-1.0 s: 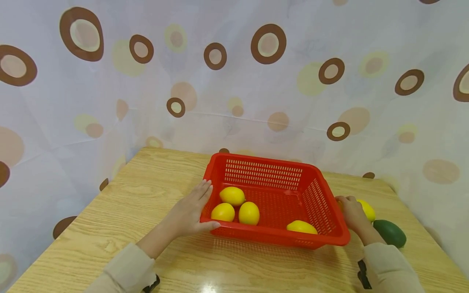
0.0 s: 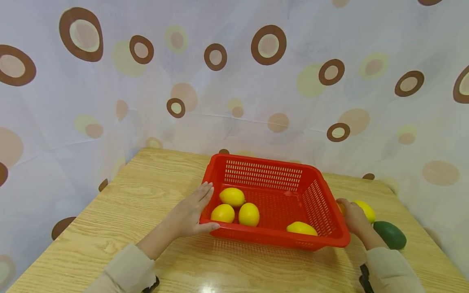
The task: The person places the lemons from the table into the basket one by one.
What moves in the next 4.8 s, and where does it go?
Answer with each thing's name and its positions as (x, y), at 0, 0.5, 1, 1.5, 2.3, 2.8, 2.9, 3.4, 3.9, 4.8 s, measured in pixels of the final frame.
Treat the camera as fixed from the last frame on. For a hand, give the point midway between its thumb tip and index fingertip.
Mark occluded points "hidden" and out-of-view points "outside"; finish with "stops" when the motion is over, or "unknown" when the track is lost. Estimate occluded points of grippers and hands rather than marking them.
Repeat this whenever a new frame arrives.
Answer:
yellow lemon: hidden (343, 209) (344, 200) (348, 191) (338, 182) (328, 182) (325, 183) (310, 191) (306, 196) (303, 206)

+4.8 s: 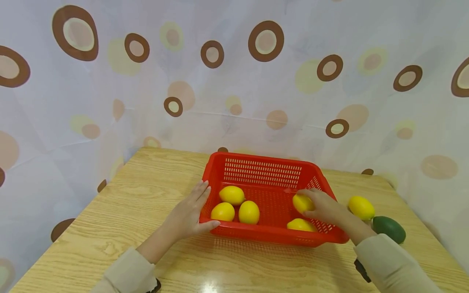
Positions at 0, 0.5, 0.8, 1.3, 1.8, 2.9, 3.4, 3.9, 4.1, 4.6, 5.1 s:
right hand: (301, 202) (305, 203) (307, 198) (314, 188) (321, 187) (341, 187) (352, 188) (355, 191) (356, 193) (358, 199) (364, 203)

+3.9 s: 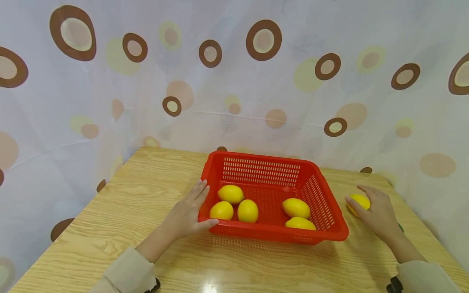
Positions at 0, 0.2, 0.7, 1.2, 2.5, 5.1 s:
dark green lemon: (401, 228) (401, 228) (401, 228) (401, 228) (401, 228) (381, 219)
right hand: (353, 190) (354, 191) (356, 197) (362, 201) (376, 210) (383, 215)

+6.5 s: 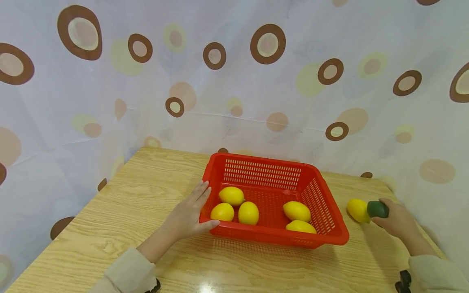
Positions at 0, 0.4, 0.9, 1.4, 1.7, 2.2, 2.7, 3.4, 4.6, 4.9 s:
dark green lemon: (378, 210) (374, 206) (369, 202) (364, 196) (362, 195) (358, 190) (350, 185) (338, 183) (318, 183) (315, 184)
right hand: (377, 206) (372, 202) (367, 199) (361, 194) (358, 192) (353, 187) (345, 182) (334, 180) (317, 181) (315, 183)

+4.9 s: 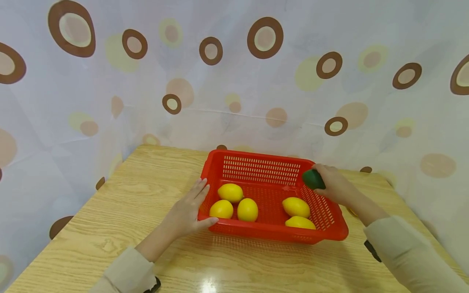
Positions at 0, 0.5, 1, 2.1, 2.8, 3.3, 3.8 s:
dark green lemon: (314, 180) (309, 183) (303, 189) (256, 182) stops
right hand: (314, 179) (310, 181) (309, 185) (324, 182) (334, 184) (340, 186) (342, 190)

